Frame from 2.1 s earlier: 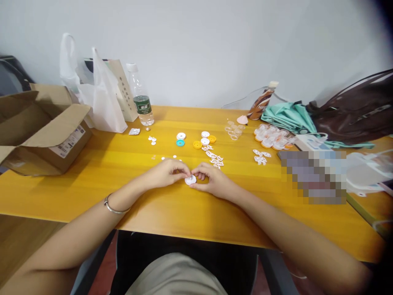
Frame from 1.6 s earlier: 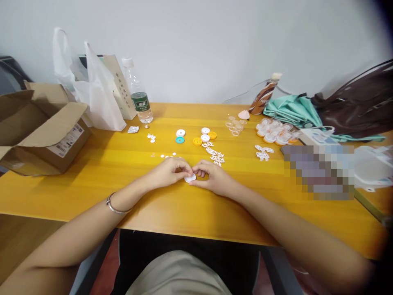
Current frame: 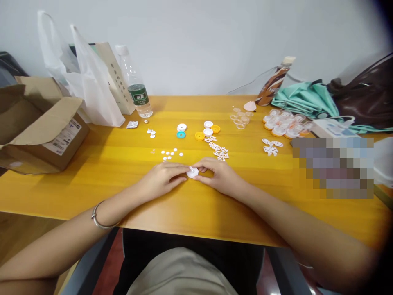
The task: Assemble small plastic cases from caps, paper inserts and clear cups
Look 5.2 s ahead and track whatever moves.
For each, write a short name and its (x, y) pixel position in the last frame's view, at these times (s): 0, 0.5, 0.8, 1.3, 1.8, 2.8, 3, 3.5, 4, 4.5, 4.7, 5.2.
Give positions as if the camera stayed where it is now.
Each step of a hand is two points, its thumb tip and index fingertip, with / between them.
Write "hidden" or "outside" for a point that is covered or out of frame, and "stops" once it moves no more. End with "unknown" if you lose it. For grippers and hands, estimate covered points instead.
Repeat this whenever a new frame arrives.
left hand: (186, 179)/(196, 171) (185, 178)/(196, 174) (185, 178)/(195, 174) (185, 179)/(193, 176) (194, 171)/(191, 172) (163, 151)/(164, 151) (163, 151)/(164, 152) (162, 150)/(164, 152) (162, 148)/(161, 152) (181, 171)/(187, 171) (182, 171)/(186, 171) (179, 162)/(185, 161)
right hand: (195, 177)/(191, 171) (195, 176)/(194, 174) (195, 177)/(193, 175) (195, 177)/(193, 178) (195, 177)/(194, 178) (194, 175)/(193, 164) (194, 175)/(192, 164) (193, 178)/(187, 164) (193, 178)/(187, 163) (195, 176)/(188, 161) stops

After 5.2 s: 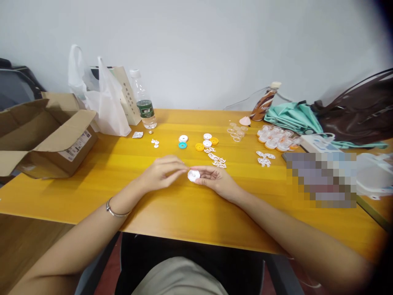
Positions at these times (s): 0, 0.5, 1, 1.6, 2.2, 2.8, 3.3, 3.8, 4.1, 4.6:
left hand: (181, 170)/(186, 169) (187, 164)/(187, 171) (184, 163)/(184, 165) (184, 165)/(185, 167) (183, 167)/(184, 167) (181, 166)/(183, 168) (181, 167)/(181, 168) (192, 178)/(196, 176) (193, 179)/(196, 177) (193, 180)/(191, 181)

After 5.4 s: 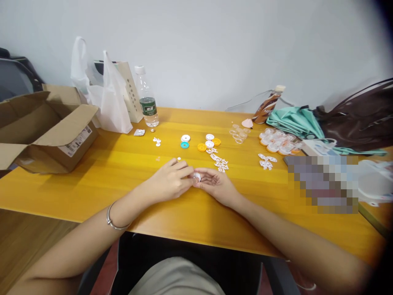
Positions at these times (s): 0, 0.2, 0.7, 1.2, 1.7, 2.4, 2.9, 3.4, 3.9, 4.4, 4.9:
left hand: (193, 183)/(191, 182) (192, 184)/(191, 183) (187, 165)/(192, 160) (193, 170)/(193, 170) (194, 167)/(194, 167) (195, 170)/(195, 167) (196, 175)/(195, 174) (195, 174)/(192, 174) (195, 176)/(193, 175) (195, 175)/(196, 174) (195, 174)/(196, 172)
right hand: (195, 186)/(193, 172) (195, 185)/(193, 173) (196, 181)/(197, 169) (195, 181)/(199, 170) (197, 181)/(198, 165) (200, 174)/(197, 166) (200, 173)/(197, 166) (199, 171)/(204, 171) stops

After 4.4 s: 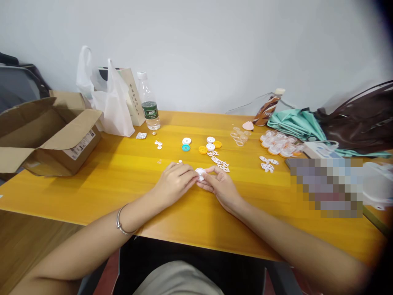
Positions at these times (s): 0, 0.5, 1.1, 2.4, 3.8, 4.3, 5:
orange round plastic cap: (203, 149) (203, 149) (203, 149) (203, 149) (202, 149) (192, 164) (197, 171)
left hand: (196, 178)/(197, 177) (195, 177)/(196, 174) (198, 176)/(196, 171) (194, 169)/(188, 166) (204, 153)/(206, 145) (188, 161)/(194, 158) (201, 174)/(201, 169)
right hand: (201, 172)/(205, 173) (201, 173)/(205, 173) (201, 174)/(197, 171) (199, 182)/(200, 168) (197, 184)/(198, 171) (200, 178)/(202, 166) (197, 181)/(199, 171)

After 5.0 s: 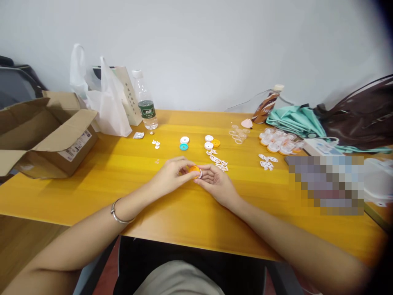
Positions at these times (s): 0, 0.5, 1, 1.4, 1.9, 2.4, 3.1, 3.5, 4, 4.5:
orange round plastic cap: (195, 170) (195, 172) (195, 174) (192, 178) (190, 179) stops
white oval perforated insert: hidden hidden hidden hidden hidden hidden (262, 156) (248, 150) (200, 167) (196, 163)
left hand: (198, 173)/(199, 169) (197, 178)/(201, 170) (195, 179)/(201, 171) (193, 187)/(198, 177) (186, 186)/(196, 176) (191, 190)/(197, 174) (193, 173)/(194, 165) (191, 168)/(194, 162) (199, 175)/(198, 175) (191, 168)/(191, 170)
right hand: (195, 181)/(197, 170) (195, 181)/(197, 170) (196, 182)/(197, 170) (196, 186)/(203, 173) (224, 152)/(226, 154) (257, 140)/(256, 140) (260, 156)/(264, 157) (245, 147)/(249, 147) (204, 164)/(206, 165) (211, 159)/(210, 158)

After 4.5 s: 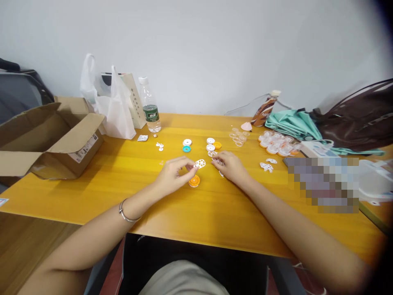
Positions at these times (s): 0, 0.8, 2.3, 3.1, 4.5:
white oval perforated insert: (200, 164) (201, 165) (205, 174) (205, 173) (199, 163)
small white cutout piece: (214, 157) (216, 158) (208, 174) (207, 173) hidden
right hand: (213, 161)/(212, 160) (218, 160)/(215, 151) (208, 178)/(207, 170) (208, 177)/(205, 170) (210, 154)/(210, 155)

